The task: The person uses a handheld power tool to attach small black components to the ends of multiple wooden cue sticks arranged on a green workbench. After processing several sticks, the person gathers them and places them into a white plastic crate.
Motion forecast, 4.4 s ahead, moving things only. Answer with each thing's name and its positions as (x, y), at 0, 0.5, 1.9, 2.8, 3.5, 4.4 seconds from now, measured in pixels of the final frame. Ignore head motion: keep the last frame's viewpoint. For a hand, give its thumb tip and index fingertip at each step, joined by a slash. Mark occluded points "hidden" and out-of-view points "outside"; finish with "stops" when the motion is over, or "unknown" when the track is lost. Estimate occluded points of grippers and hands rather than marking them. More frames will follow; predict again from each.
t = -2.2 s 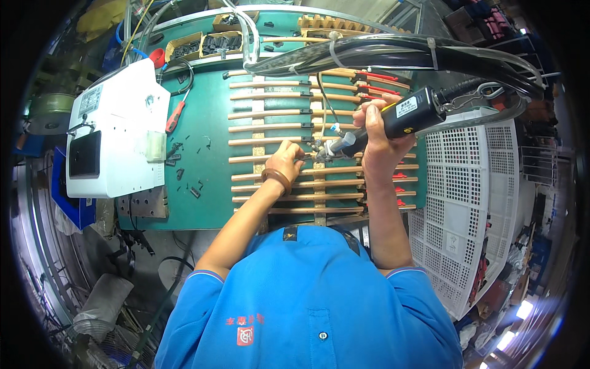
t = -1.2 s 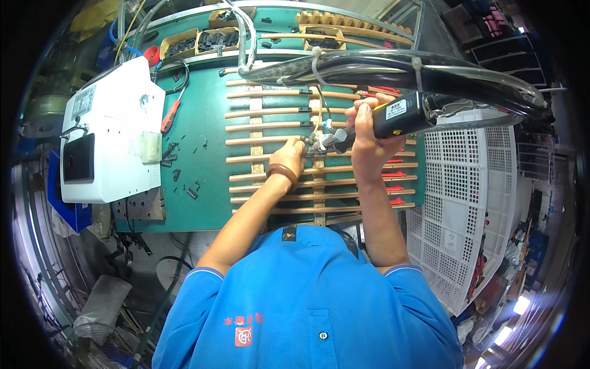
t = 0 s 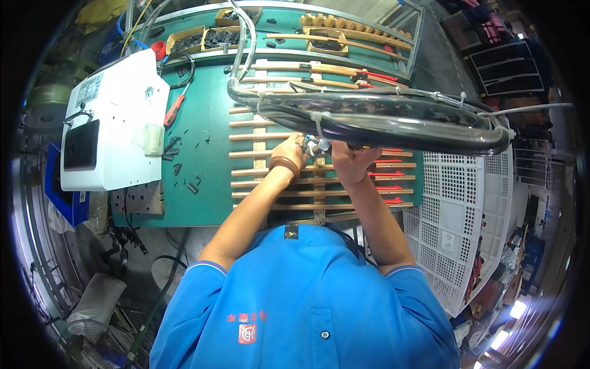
black electric screwdriver: (361, 141) (443, 103) (424, 136) (420, 138) (392, 145) (380, 149)
left hand: (305, 156)/(302, 144) (276, 141)/(285, 146) (300, 175)/(302, 162) (306, 167)/(303, 161) (311, 171)/(304, 167) (309, 171)/(301, 168)
right hand: (335, 125)/(345, 118) (420, 85)/(433, 73) (397, 122)/(410, 109) (395, 127)/(409, 113) (366, 133)/(383, 121) (359, 134)/(367, 130)

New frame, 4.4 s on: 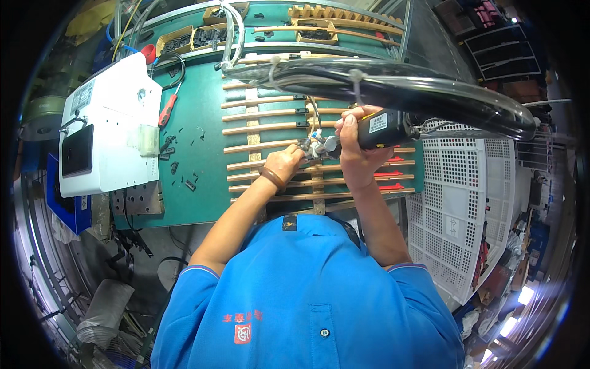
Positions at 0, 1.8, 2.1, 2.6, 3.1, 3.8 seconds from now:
black electric screwdriver: (372, 131) (433, 107) (417, 133) (417, 132) (417, 131) (416, 136)
left hand: (306, 161)/(297, 159) (283, 158)/(294, 155) (295, 171)/(302, 168) (281, 163)/(284, 160) (307, 172)/(305, 173) (313, 178)/(313, 175)
right hand: (349, 117)/(358, 112) (410, 91)/(423, 77) (387, 121)/(400, 105) (390, 120)/(406, 107) (386, 120)/(402, 106) (383, 124)/(399, 110)

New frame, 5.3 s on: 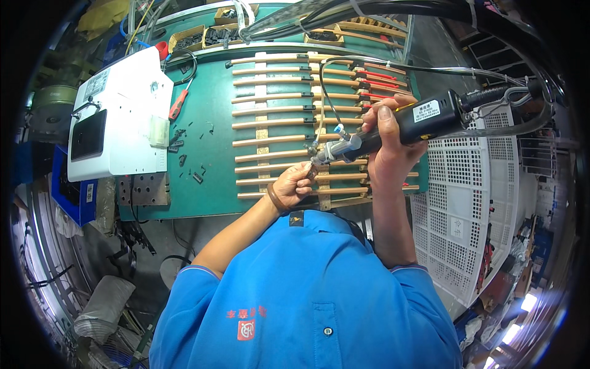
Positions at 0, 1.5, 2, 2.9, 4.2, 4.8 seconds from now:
black electric screwdriver: (412, 122) (410, 132) (392, 136) (381, 137) (358, 146) (355, 142)
right hand: (382, 110)/(394, 97) (384, 120)/(397, 106) (368, 125)/(384, 112) (359, 125)/(373, 113) (331, 137)/(341, 125) (332, 136)/(340, 128)

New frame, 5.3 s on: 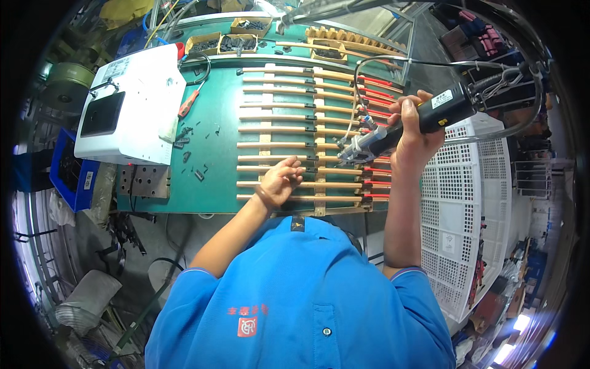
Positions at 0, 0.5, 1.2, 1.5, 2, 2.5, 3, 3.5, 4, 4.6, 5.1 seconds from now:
black electric screwdriver: (428, 114) (416, 136) (411, 148) (401, 149) (393, 154) (382, 157) (367, 166) (360, 168) (422, 119) (422, 139) (418, 146)
small black plastic clip: (199, 174) (199, 174) (199, 174) (199, 174) (199, 174) (199, 174) (199, 174) (199, 174) (199, 174) (195, 172) (287, 184)
left hand: (298, 171)/(300, 161) (300, 183)/(303, 176) (301, 183)/(306, 176) (301, 189)/(306, 177) (308, 187)/(310, 182) (308, 188)/(308, 183) (305, 189)/(308, 181) (304, 190)/(307, 181) (304, 189)/(308, 180) (206, 175)/(195, 173) (283, 185)/(286, 175)
right hand: (406, 102)/(419, 91) (391, 127)/(403, 113) (387, 139)/(401, 126) (378, 139)/(393, 128) (371, 144)/(386, 133) (358, 146)/(376, 136) (344, 156)/(359, 146) (336, 160)/(350, 148) (392, 106)/(408, 93) (400, 126)/(411, 110) (394, 136)/(409, 123)

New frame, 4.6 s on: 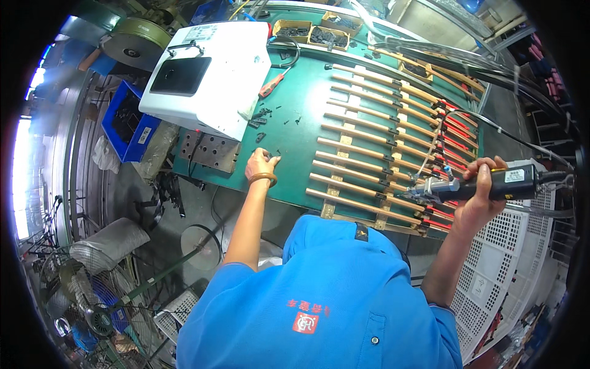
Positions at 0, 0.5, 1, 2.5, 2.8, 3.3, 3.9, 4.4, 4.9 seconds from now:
black electric screwdriver: (498, 184) (493, 190) (480, 208) (462, 210) (457, 209) (453, 208) (448, 212) (433, 216) (492, 200)
small black plastic clip: (266, 154) (365, 191) (379, 202) hidden hidden hidden hidden hidden hidden
left hand: (275, 159)/(264, 155) (356, 190)/(360, 181) (369, 209)/(376, 196) (371, 211)/(372, 205) stops
right hand: (483, 167)/(494, 154) (476, 175)/(490, 165) (463, 192)/(478, 181) (444, 194)/(462, 186) (439, 194)/(457, 186) (438, 194)/(455, 187) (428, 197)/(448, 189) (415, 202)/(432, 196) (471, 182)/(483, 174)

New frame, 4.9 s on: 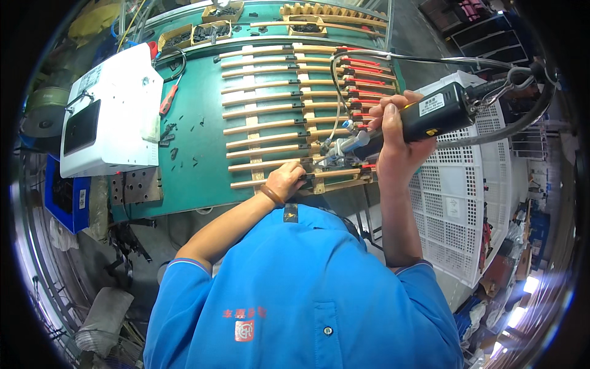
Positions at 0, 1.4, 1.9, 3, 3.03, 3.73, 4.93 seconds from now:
black electric screwdriver: (419, 118) (376, 150) (367, 156) (409, 107) (407, 108) (373, 133) (368, 137)
left hand: (303, 183)/(304, 174) (302, 182)/(298, 175) (302, 182)/(297, 174) (297, 171)/(295, 162) stops
right hand: (386, 108)/(397, 95) (352, 140)/(366, 128) (341, 146)/(355, 134) (378, 97)/(385, 89) (376, 97)/(384, 89) (347, 122)/(359, 112) (342, 125)/(353, 117)

